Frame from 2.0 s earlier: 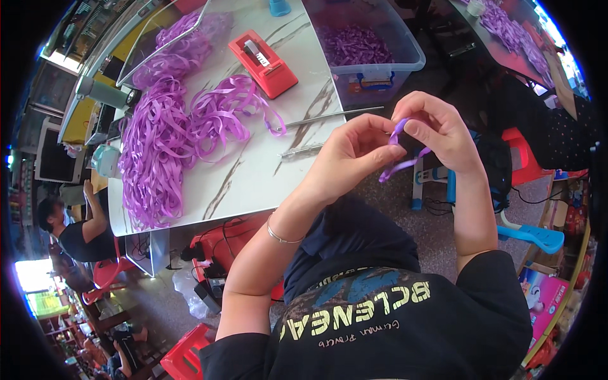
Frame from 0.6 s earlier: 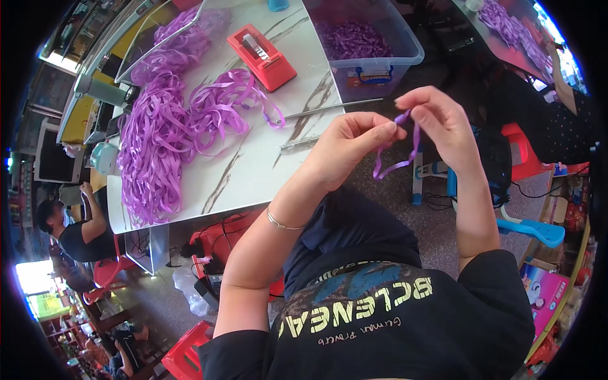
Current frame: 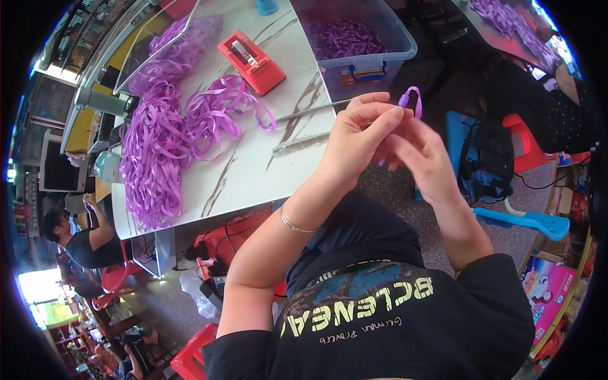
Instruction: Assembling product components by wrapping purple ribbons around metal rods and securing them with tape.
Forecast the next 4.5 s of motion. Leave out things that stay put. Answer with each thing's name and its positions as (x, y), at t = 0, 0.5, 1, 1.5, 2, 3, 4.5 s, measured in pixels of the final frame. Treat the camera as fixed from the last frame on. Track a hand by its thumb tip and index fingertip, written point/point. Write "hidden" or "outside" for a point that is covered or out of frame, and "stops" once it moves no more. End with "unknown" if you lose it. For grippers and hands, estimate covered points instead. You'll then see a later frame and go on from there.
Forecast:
purple ribbon loop: (410, 103) (383, 147) (383, 146) (398, 135) (371, 163) (394, 153) (364, 139)
left hand: (394, 111)/(404, 114) (342, 100)/(356, 105) (311, 136)/(320, 148) (319, 161)/(321, 164) (338, 143)/(345, 133) (364, 114)/(371, 119) (352, 99)/(344, 99)
right hand: (396, 132)/(384, 119) (403, 211)/(400, 207) (434, 174)/(435, 170) (452, 132)/(469, 101) (413, 216)/(412, 201) (404, 140)/(402, 148) (378, 177)/(373, 178)

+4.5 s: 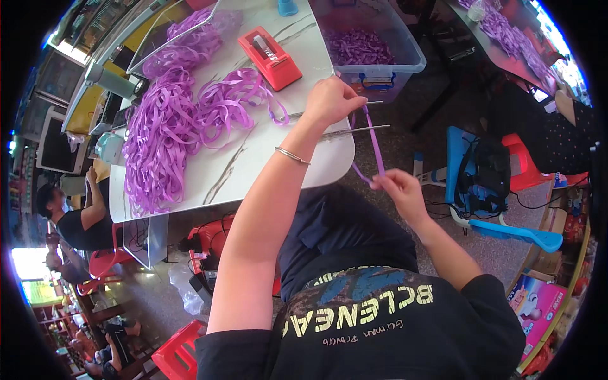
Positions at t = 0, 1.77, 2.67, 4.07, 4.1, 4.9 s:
purple ribbon loop: (371, 142) (359, 69) (373, 142) (366, 119) (367, 121) (364, 115)
left hand: (362, 103)/(354, 103) (356, 106)/(355, 107) (345, 102)/(355, 106) (361, 103)/(363, 101) (360, 105)/(365, 106) (353, 129)/(378, 134)
right hand: (381, 180)/(376, 180) (348, 3)/(336, 11) (399, 196)/(387, 185) (372, 136)/(369, 137) (372, 136)/(369, 138) (374, 137)/(369, 142)

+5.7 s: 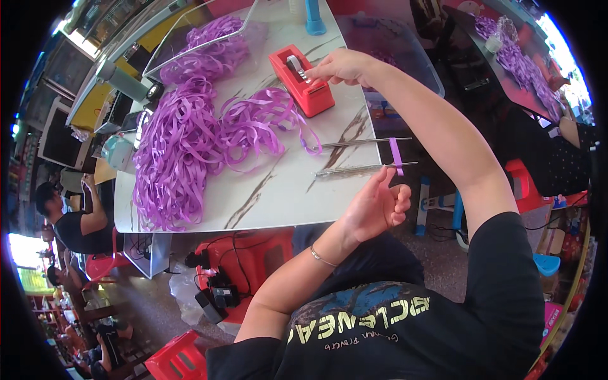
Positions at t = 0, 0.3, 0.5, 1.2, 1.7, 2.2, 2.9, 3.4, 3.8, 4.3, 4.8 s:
piece of clear tape: (302, 72) (305, 67) (312, 83) (326, 100) (394, 152) stops
right hand: (308, 76)/(314, 81) (308, 66)/(310, 71) (318, 96)/(319, 99) (329, 99)/(341, 104) (396, 151)/(403, 153) (397, 154)/(408, 149) (399, 154)/(379, 150) (390, 153)/(384, 155) (409, 140)/(404, 154) (394, 153)/(392, 160) (388, 152)/(380, 161)

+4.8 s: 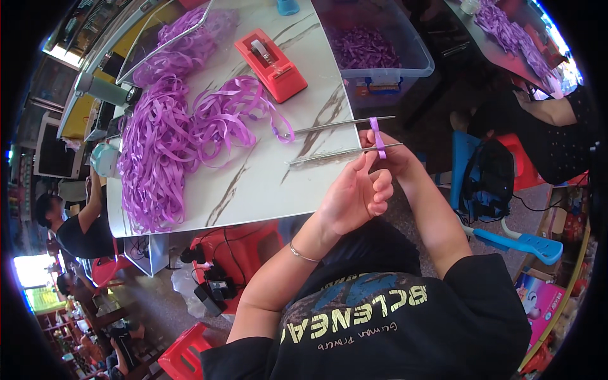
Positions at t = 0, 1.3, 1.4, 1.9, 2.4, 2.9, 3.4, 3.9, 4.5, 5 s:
purple ribbon loop: (377, 138) (377, 138) (377, 138) (378, 138) (375, 138) (377, 138) (419, 135) (379, 17) hidden hidden
purple ribbon loop: (281, 126) (281, 126) (281, 126) (281, 126) (281, 126) (281, 126) (281, 126) (281, 126) (253, 103) (142, 77)
right hand: (370, 132)/(363, 143) (394, 111)/(392, 129) (385, 118)/(393, 133) (380, 134)/(379, 140) (367, 134)/(359, 138) (381, 124)/(364, 132) (418, 125)/(408, 125) (407, 20)/(413, 2) (329, 207)/(318, 200) (325, 202)/(316, 197)

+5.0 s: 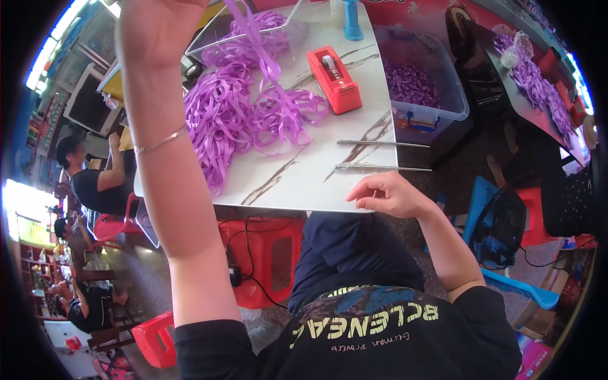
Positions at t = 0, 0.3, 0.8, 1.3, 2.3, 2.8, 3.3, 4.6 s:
purple ribbon loop: (258, 47) (277, 72) (240, 128) (366, 198) (450, 193) (435, 180) (423, 179) (420, 204)
right hand: (360, 205)/(353, 200) (358, 195)/(352, 190) (311, 137)/(291, 118) (393, 120)/(363, 94) (457, 165)/(456, 158) (430, 192)/(418, 188) (428, 229)/(426, 227) (449, 181)/(428, 185)

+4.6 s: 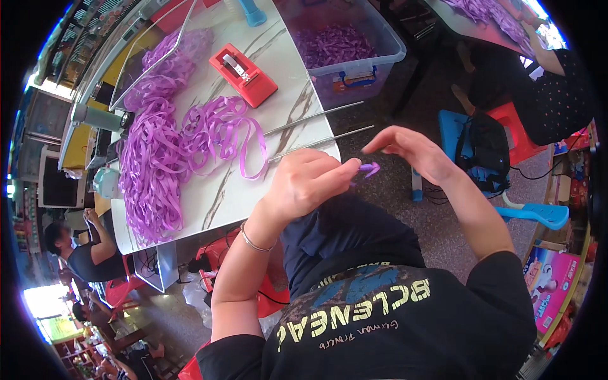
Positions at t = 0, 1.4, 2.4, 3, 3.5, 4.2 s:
purple ribbon loop: (367, 171) (391, 141) (355, 129) (372, 189) (374, 190) (373, 92)
left hand: (344, 180)/(355, 163) (343, 98)/(342, 94) (347, 104)/(340, 103) stops
right hand: (396, 132)/(375, 144) (406, 114)/(397, 122) (366, 149)/(359, 148) (394, 271)/(389, 266) (394, 275)/(387, 271) (444, 39)/(385, 31)

